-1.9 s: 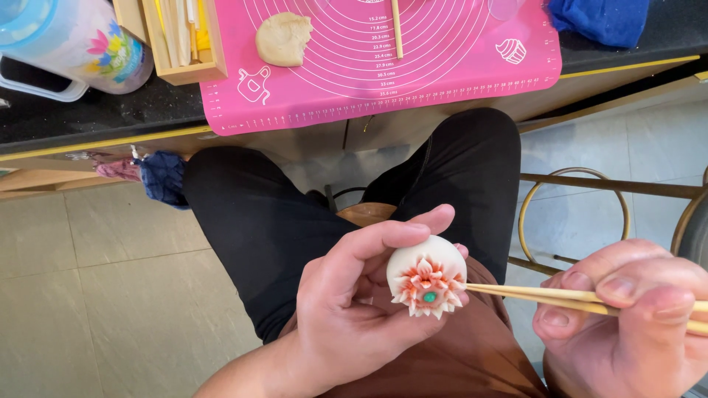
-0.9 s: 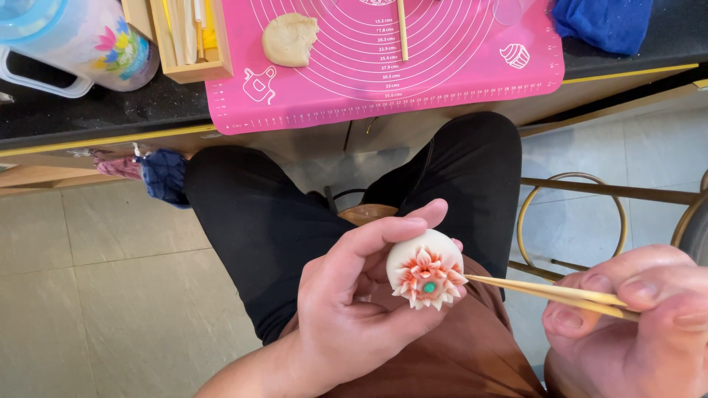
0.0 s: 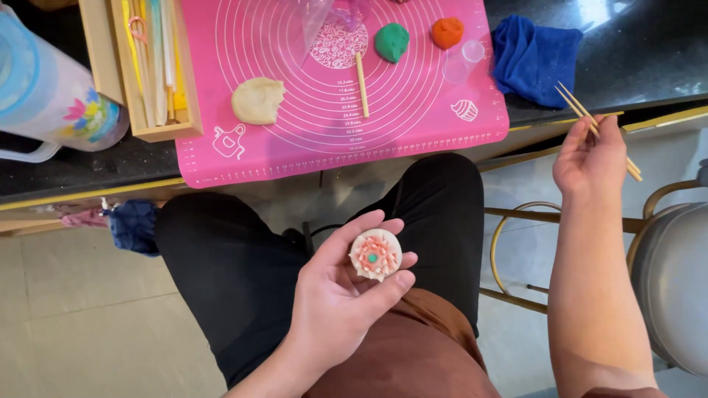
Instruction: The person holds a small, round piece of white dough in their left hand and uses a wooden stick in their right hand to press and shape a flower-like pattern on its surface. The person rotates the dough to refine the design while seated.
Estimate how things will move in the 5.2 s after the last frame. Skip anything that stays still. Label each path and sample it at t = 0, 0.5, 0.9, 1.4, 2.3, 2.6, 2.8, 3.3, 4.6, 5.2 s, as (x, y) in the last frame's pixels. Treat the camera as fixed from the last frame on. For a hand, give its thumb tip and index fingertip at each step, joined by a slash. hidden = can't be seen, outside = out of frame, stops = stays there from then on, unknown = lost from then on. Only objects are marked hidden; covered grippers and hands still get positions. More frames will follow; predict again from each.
white dough flower with pink petals and green center: (375, 254) (382, 287) (386, 336) (390, 345) (389, 345) (390, 346) (391, 347) (391, 348) (381, 354) (380, 353)
pair of pointed wooden chopsticks: (598, 133) (620, 209) (557, 366) (549, 372) (549, 366) (547, 367) (546, 366) (546, 364) (542, 350) (541, 345)
left hand: (406, 277)/(386, 219) (405, 324)/(387, 243) (415, 384)/(392, 271) (417, 395)/(399, 283) (416, 394)/(397, 279) (417, 396)/(397, 279) (417, 396)/(398, 281) (416, 397)/(401, 284) (412, 397)/(392, 310) (413, 394)/(393, 306)
right hand: (611, 112)/(600, 117) (661, 199)/(631, 200) (654, 388)/(602, 367) outside/(577, 368) (641, 386)/(580, 364) (634, 385)/(574, 362) (632, 382)/(572, 357) (636, 379)/(575, 359) (589, 330)/(550, 342) (584, 323)/(543, 334)

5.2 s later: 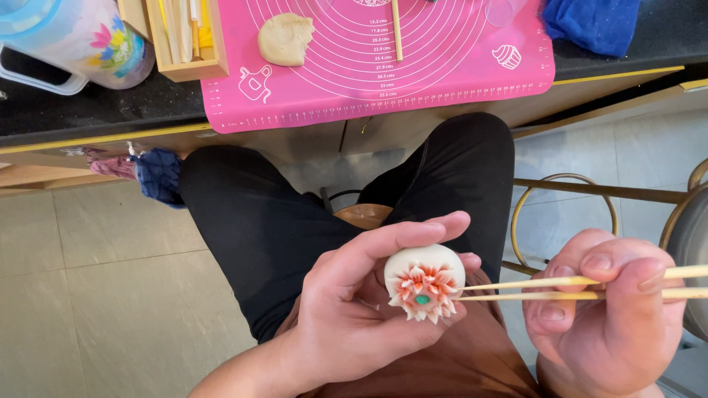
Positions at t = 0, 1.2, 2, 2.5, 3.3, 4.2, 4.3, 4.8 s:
white dough flower with pink petals and green center: (425, 282) (427, 280) (422, 268) (413, 241) (381, 110) (392, 157) (393, 166) (392, 194)
pair of pointed wooden chopsticks: (592, 287) (591, 293) (597, 295) (599, 266) (655, 85) (622, 154) (614, 152) (581, 166)
left hand: (457, 323)/(441, 234) (460, 310)/(441, 232) (453, 299)/(427, 220) (448, 272)/(422, 201) (405, 126)/(386, 79) (418, 182)/(405, 121) (420, 193)/(407, 129) (425, 227)/(405, 155)
right hand: (645, 264)/(595, 276) (655, 274)/(601, 284) (676, 285)/(614, 295) (671, 251)/(622, 258) (678, 58)/(660, 67) (638, 133)/(626, 140) (629, 131)/(618, 137) (590, 145)/(579, 153)

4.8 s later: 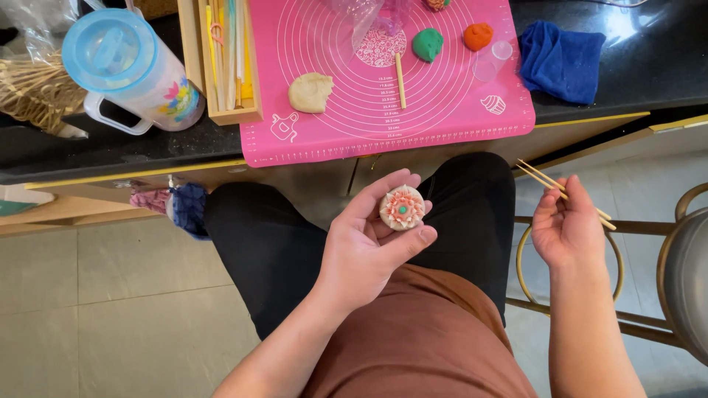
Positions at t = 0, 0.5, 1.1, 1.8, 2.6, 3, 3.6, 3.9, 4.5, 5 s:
white dough flower with pink petals and green center: (402, 208) (411, 219) (414, 231) (413, 236) (400, 224) (403, 224) (377, 200) (382, 202) (393, 223) (378, 203)
pair of pointed wooden chopsticks: (566, 195) (587, 207) (543, 248) (541, 246) (523, 239) (525, 235) (521, 225) (517, 221) (543, 237) (530, 214)
left hand: (429, 233)/(411, 177) (430, 249)/(411, 189) (438, 262)/(419, 196) (437, 267)/(419, 201) (425, 244)/(403, 200) (430, 238)/(413, 188) (398, 217)/(378, 176) (399, 214)/(383, 180) (421, 240)/(399, 191) (397, 213)/(383, 184)
right hand: (572, 176)/(564, 183) (603, 185)/(582, 194) (552, 227)/(528, 237) (550, 226)/(524, 237) (525, 222)/(506, 231) (529, 218)/(507, 226) (527, 206)/(507, 215) (525, 198)/(505, 211) (554, 215)/(528, 229) (540, 190)/(528, 202)

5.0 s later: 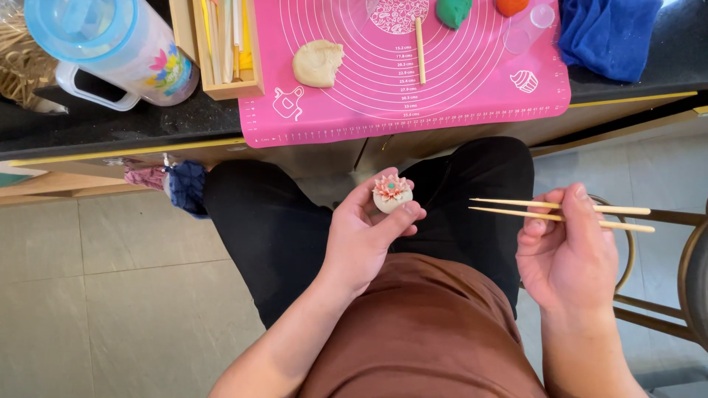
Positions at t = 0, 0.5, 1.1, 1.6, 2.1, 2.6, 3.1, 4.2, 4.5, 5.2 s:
white dough flower with pink petals and green center: (392, 193) (387, 192) (401, 203) (391, 197) (394, 204) (388, 201) (379, 189) (353, 205) (397, 223) (424, 233)
pair of pointed wooden chopsticks: (562, 211) (511, 200) (495, 201) (495, 202) (493, 202) (492, 203) (493, 206) (492, 202) (496, 199) (496, 191)
left hand: (414, 207)/(397, 171) (410, 214)/(385, 162) (423, 231)/(394, 170) (413, 218)/(392, 180) (423, 228)/(390, 182) (417, 224)/(387, 175) (413, 213)/(373, 165) (398, 224)/(340, 174) (425, 255)/(394, 181) (439, 271)/(417, 193)
right hand: (576, 186)/(560, 198) (510, 180)/(497, 187) (492, 184)/(483, 192) (492, 184)/(481, 192) (490, 184)/(480, 192) (489, 187)/(479, 194) (493, 191)/(482, 196) (487, 187)/(476, 193) (492, 183)/(482, 190) (496, 173)/(483, 181)

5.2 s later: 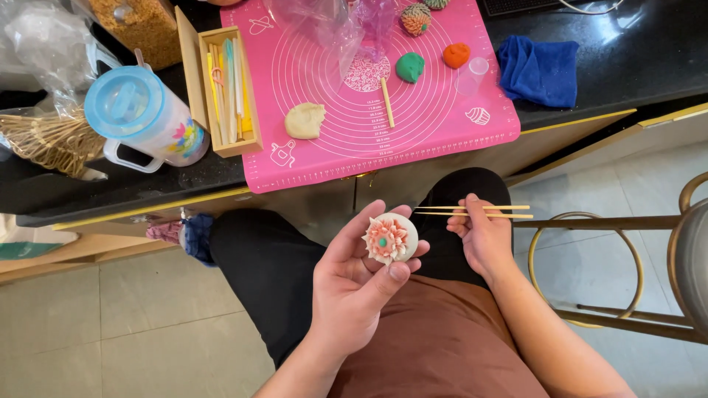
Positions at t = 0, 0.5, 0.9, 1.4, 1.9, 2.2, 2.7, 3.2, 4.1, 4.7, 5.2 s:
white dough flower with pink petals and green center: (389, 239) (390, 238) (388, 215) (387, 219) (372, 235) (374, 245) (373, 246) (371, 247) (375, 244) stops
pair of pointed wooden chopsticks: (473, 211) (470, 215) (461, 216) (459, 213) (468, 211) (495, 216) (521, 233) (483, 263) (468, 283) stops
left hand: (403, 267)/(382, 208) (400, 268)/(379, 211) (402, 235)/(379, 196) (403, 243)/(378, 197) (393, 265)/(364, 208) (390, 279)/(373, 213) (389, 282)/(362, 211) (389, 283)/(354, 207) (391, 282)/(364, 212) stops
right hand: (470, 195)/(461, 204) (464, 201)/(455, 209) (456, 202)/(445, 209) (454, 199)/(443, 206) (461, 196)/(451, 203) (479, 195)/(464, 205) (502, 210)/(473, 213) (459, 249)/(441, 235) (452, 275)/(436, 264) stops

